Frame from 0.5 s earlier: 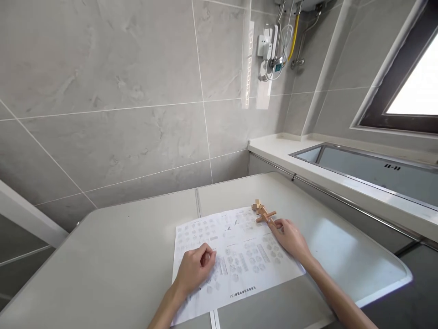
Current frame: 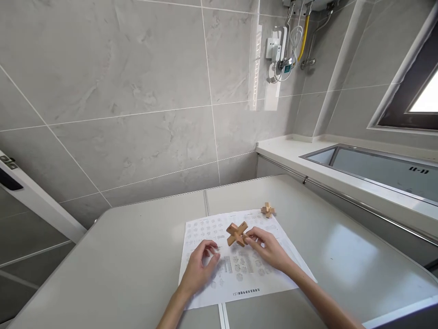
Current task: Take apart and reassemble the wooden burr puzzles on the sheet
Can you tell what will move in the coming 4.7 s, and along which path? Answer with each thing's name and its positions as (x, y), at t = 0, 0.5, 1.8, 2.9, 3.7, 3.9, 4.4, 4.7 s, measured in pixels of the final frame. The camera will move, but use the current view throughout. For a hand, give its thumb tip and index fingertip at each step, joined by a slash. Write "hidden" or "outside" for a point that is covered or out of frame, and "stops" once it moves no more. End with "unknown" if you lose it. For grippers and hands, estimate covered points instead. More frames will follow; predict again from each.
dark wooden slotted puzzle slat: (237, 234) (216, 253) (217, 256) (203, 251) (185, 248) (178, 251) stops
dark wooden cross-slot puzzle slat: (237, 234) (217, 252) (220, 255) (219, 259) (222, 250) (221, 250) (220, 258) (217, 259)
dark wooden C-notched puzzle slat: (241, 238) (221, 250) (226, 253) (224, 257) (220, 249) (219, 249) (222, 256) (223, 257)
left hand: (218, 253)/(217, 249) (223, 267)/(216, 238) (227, 272)/(218, 240) (209, 255)/(208, 234) (194, 246)/(191, 234) (200, 243)/(207, 241) (210, 257)/(220, 242) (210, 258)/(217, 242)
right hand: (247, 236)/(245, 242) (227, 255)/(226, 259) (229, 261)/(232, 264) (230, 256)/(227, 258) (233, 247)/(231, 249) (233, 246)/(230, 250) (230, 254)/(227, 260) (230, 254)/(228, 260)

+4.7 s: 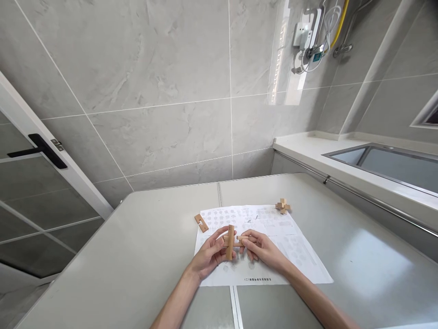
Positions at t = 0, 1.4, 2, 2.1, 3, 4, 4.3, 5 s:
dark wooden cross-slot puzzle slat: (230, 243) (222, 240) (200, 224) (198, 224) (199, 240) (196, 239) (196, 239) (195, 235)
dark wooden C-notched puzzle slat: (236, 241) (227, 243) (234, 232) (234, 233) (228, 236) (186, 235) stops
left hand: (224, 240)/(231, 228) (222, 238)/(225, 226) (200, 220)/(196, 214) (196, 221)/(193, 217) (194, 228)/(193, 225) (208, 242)/(197, 219) (207, 242)/(196, 217) (206, 238)/(197, 216)
right hand: (243, 239)/(241, 245) (243, 239)/(240, 243) (246, 231)/(244, 235) (246, 231)/(245, 235) (243, 230)/(242, 233) (281, 208)/(282, 207) unknown

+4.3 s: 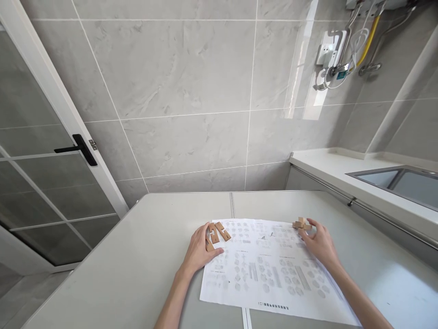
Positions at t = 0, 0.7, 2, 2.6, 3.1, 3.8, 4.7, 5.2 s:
light wooden notched puzzle block: (299, 227) (299, 227) (284, 237) (270, 231) (243, 248) (252, 260) (251, 259) (252, 263)
left hand: (221, 251)/(210, 224) (220, 248)/(211, 223) (223, 272)/(214, 226) (234, 244)/(235, 232) (254, 258)/(245, 234) (261, 281)/(255, 250) (259, 278)/(255, 249) (261, 283)/(256, 252)

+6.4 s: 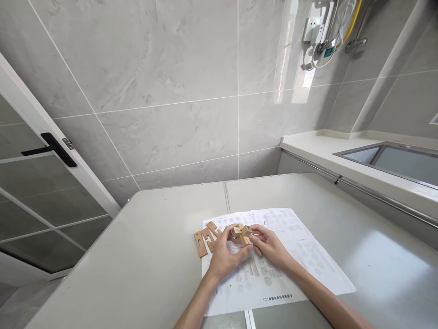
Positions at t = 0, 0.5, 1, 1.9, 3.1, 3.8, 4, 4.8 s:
light wooden notched puzzle block: (242, 236) (243, 238) (237, 233) (240, 236) (249, 245) (238, 241) (241, 242) (245, 247)
light wooden notched puzzle block: hidden (240, 230) (233, 224) (235, 230) (247, 235) (248, 237) (248, 237) (250, 243)
light wooden notched puzzle block: hidden (246, 232) (237, 227) (242, 230) (253, 235) (258, 246) stops
left hand: (250, 246)/(242, 227) (251, 247)/(241, 226) (243, 238)/(233, 221) (248, 241)/(238, 226) (254, 257)/(248, 230) (243, 254)/(240, 236) (246, 255)/(242, 239) (251, 261)/(250, 233)
right hand: (249, 234)/(245, 233) (253, 227)/(241, 228) (252, 228)/(246, 223) (249, 235)/(245, 229) (256, 226)/(254, 236) (253, 226)/(264, 239) (253, 228)/(259, 239) (249, 233)/(247, 232)

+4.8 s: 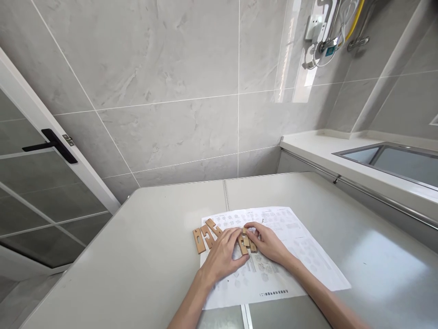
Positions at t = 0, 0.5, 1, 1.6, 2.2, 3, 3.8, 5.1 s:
light wooden notched puzzle block: (242, 244) (240, 248) (237, 247) (232, 250) (213, 248) stops
light wooden notched puzzle block: (247, 240) (246, 245) (244, 249) (237, 249) (219, 245) stops
light wooden notched puzzle block: (253, 246) (252, 246) (245, 241) (236, 240) (226, 238) stops
left hand: (248, 257)/(247, 230) (245, 262)/(246, 231) (252, 268)/(245, 230) (242, 254)/(245, 233) (192, 214)/(192, 211) (196, 221)/(197, 221) (200, 223)/(201, 223) (208, 230)/(213, 226)
right hand: (247, 230)/(244, 229) (246, 234)/(243, 231) (246, 235)/(240, 232) (252, 231)/(248, 227) (253, 229)/(250, 231) (252, 232)/(248, 236) stops

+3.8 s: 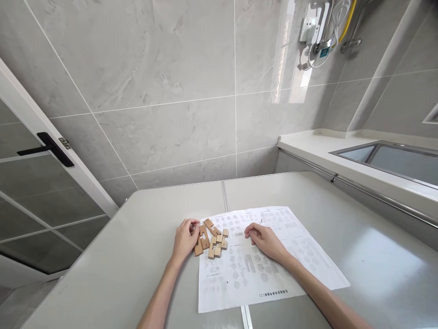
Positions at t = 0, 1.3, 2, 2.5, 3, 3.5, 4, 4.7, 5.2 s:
dark wooden slotted puzzle slat: (211, 227) (211, 227) (211, 227) (213, 230) (208, 230) (205, 228) (205, 226) (206, 225) (253, 234)
dark wooden cross-slot puzzle slat: (198, 247) hidden (198, 245) hidden hidden hidden (198, 235) (199, 232) (242, 239)
dark wooden C-notched puzzle slat: (204, 237) (204, 237) (204, 238) (205, 239) (205, 240) (200, 234) (201, 231) (203, 229) (247, 238)
left hand: (199, 225)/(200, 225) (207, 231)/(212, 228) (194, 222)/(201, 220) (207, 231)/(210, 225) (206, 228)/(208, 229) (207, 231)/(206, 226) (209, 234)/(201, 218) (209, 232)/(202, 215) (254, 252)/(245, 214)
right hand: (251, 233)/(247, 237) (252, 234)/(248, 238) (252, 235)/(248, 239) (251, 235)/(248, 239) (251, 235)/(248, 239) (252, 235)/(248, 239) (251, 235)/(248, 239) (250, 235)/(247, 240) (252, 221)/(239, 227)

